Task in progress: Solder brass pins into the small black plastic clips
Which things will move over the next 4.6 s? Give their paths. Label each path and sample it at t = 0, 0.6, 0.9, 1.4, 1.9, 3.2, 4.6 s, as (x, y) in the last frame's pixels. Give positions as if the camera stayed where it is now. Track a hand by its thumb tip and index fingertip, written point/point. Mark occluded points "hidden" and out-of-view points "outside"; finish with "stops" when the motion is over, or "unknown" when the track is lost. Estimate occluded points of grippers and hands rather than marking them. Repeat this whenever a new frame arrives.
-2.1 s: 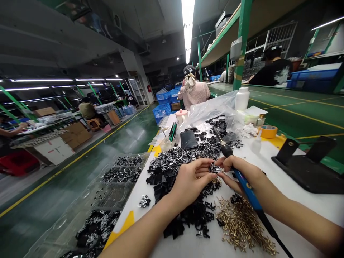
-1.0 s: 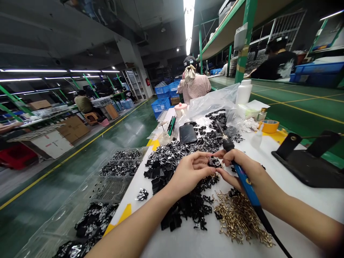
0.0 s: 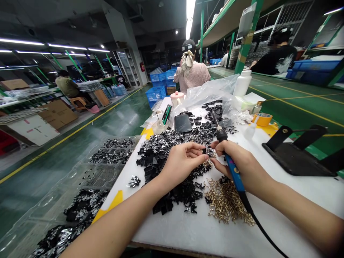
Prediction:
blue soldering iron: (231, 161) (227, 162) (225, 163) (230, 163) (229, 165) (232, 164) (246, 160)
small black plastic clip: (210, 152) (209, 154) (207, 154) (206, 153) (207, 154) (207, 156) (185, 139)
left hand: (210, 157)/(207, 150) (207, 155)/(206, 151) (206, 154)/(207, 151) (205, 155)/(205, 153) (205, 155)/(207, 153) (208, 163)/(210, 153) (188, 142)/(189, 134)
right hand: (216, 160)/(220, 159) (216, 161)/(217, 161) (218, 163)/(216, 164) (216, 162)/(219, 163) (214, 162)/(218, 163) (215, 163)/(222, 165) (227, 154)/(222, 159)

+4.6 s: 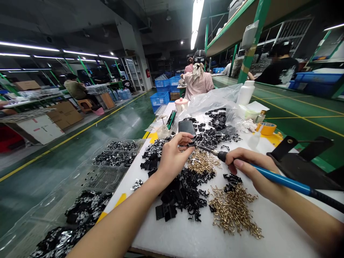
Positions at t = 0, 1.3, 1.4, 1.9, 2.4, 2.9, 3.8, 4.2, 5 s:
blue soldering iron: (253, 168) (257, 168) (257, 168) (254, 169) (255, 167) (256, 166) (244, 167) (240, 171) (250, 152)
small black plastic clip: (191, 145) (192, 146) (192, 147) (193, 149) (194, 148) (194, 148) (216, 161) (215, 162) (204, 154)
left hand: (194, 148)/(195, 139) (193, 150)/(196, 144) (194, 151)/(197, 143) (196, 153)/(199, 145) (196, 154)/(198, 145) (196, 154)/(198, 144) (215, 164)/(220, 158) (214, 159)/(215, 157) (206, 157)/(211, 154)
right hand: (233, 161)/(228, 166) (236, 161)/(233, 167) (235, 161)/(231, 168) (234, 162)/(230, 169) (235, 159)/(231, 167) (237, 159)/(234, 167) (224, 167)/(233, 167) (224, 168)/(229, 170) (233, 147)/(232, 148)

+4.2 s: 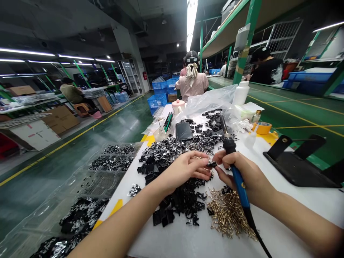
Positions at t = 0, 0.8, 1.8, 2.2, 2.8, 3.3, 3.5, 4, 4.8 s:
blue soldering iron: (236, 172) (246, 153) (239, 159) (247, 154) (240, 161) (237, 163) (235, 167) (227, 173) (231, 169)
small black plastic clip: (212, 164) (200, 157) hidden hidden hidden hidden hidden hidden hidden
small silver metal piece: hidden hidden hidden hidden hidden hidden (207, 161) (210, 162) (215, 162)
left hand: (210, 161)/(211, 158) (203, 159)/(207, 155) (200, 163)/(202, 153) (180, 162)/(187, 157) (182, 158)/(188, 156) (190, 161)/(196, 155) (206, 167)/(207, 157) (220, 169)/(209, 163) (172, 167)/(182, 164)
right hand: (220, 170)/(225, 172) (229, 148)/(229, 149) (223, 162)/(232, 160) (234, 157)/(240, 155) (237, 161)/(237, 161) (219, 163)/(230, 163) (214, 168)/(227, 168) (210, 175)/(218, 173) (217, 169)/(223, 169)

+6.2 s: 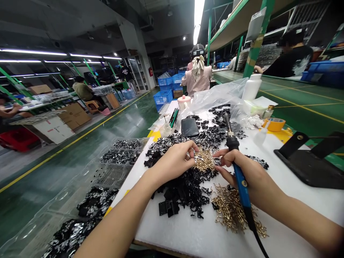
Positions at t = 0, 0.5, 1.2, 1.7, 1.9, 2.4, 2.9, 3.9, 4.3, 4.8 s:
blue soldering iron: (238, 168) (238, 168) (242, 168) (243, 165) (244, 165) (239, 169) (240, 170) (250, 174) (239, 173) (244, 164)
small black plastic clip: hidden (182, 156) (209, 156) (216, 156) (216, 157) (211, 157) (212, 157) (211, 155) (211, 166) (215, 159)
left hand: (193, 160)/(198, 155) (184, 162)/(186, 159) (212, 162)/(213, 152) (216, 163)/(222, 153) (220, 165)/(223, 153) (217, 161)/(210, 155) (218, 162)/(209, 157) (217, 159)/(203, 158) (216, 162)/(208, 162) (214, 165)/(219, 155)
right hand: (222, 168)/(229, 170) (222, 168)/(230, 172) (222, 167)/(232, 169) (224, 164)/(234, 167) (225, 165)/(234, 168) (221, 170)/(227, 173) (224, 170)/(228, 174) (228, 171)/(236, 175) (228, 173)/(229, 180) (223, 164)/(236, 166)

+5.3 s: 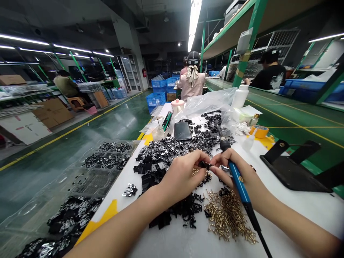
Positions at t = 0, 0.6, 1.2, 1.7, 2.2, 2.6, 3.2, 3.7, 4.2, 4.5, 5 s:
blue soldering iron: (234, 169) (259, 166) (254, 171) (255, 169) (255, 169) (254, 172) (254, 170) (256, 171) (254, 171) (256, 169) (259, 167)
small black plastic clip: (205, 165) (190, 149) stops
left hand: (205, 170)/(211, 166) (194, 154)/(189, 145) (192, 154)/(190, 144) (193, 154)/(190, 146) (191, 154)/(189, 145) (191, 155)/(189, 146) (191, 157)/(189, 146) (191, 153)/(187, 145) stops
right hand: (214, 168)/(226, 168) (240, 158)/(230, 160) (236, 163)/(229, 168) (238, 161)/(230, 165) (238, 161)/(231, 167) (235, 163)/(229, 169) (236, 161)/(230, 167) (237, 162)/(230, 168) (236, 162)/(229, 168) (236, 161)/(231, 166) (241, 157)/(233, 163)

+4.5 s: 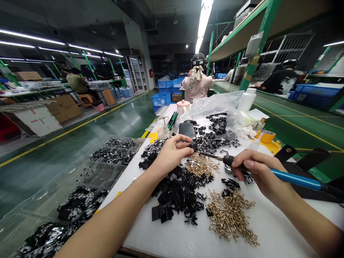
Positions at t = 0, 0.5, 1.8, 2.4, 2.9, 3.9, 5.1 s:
blue soldering iron: (260, 171) (264, 169) (253, 156) (237, 157) (249, 149) (273, 148) (255, 161)
small black plastic clip: (193, 147) (193, 147) (203, 154) (209, 161) hidden hidden (218, 154)
left hand: (195, 151)/(193, 144) (194, 150)/(192, 143) (203, 162)/(208, 153) (208, 168)/(214, 160) (211, 153)/(217, 146) (237, 153)/(241, 144) (215, 163)/(220, 148)
right hand: (241, 161)/(235, 167) (246, 158)/(238, 164) (235, 146)/(238, 151) (232, 156)/(232, 154) (243, 147)/(244, 147) (261, 140)/(263, 143) (229, 156)/(243, 158)

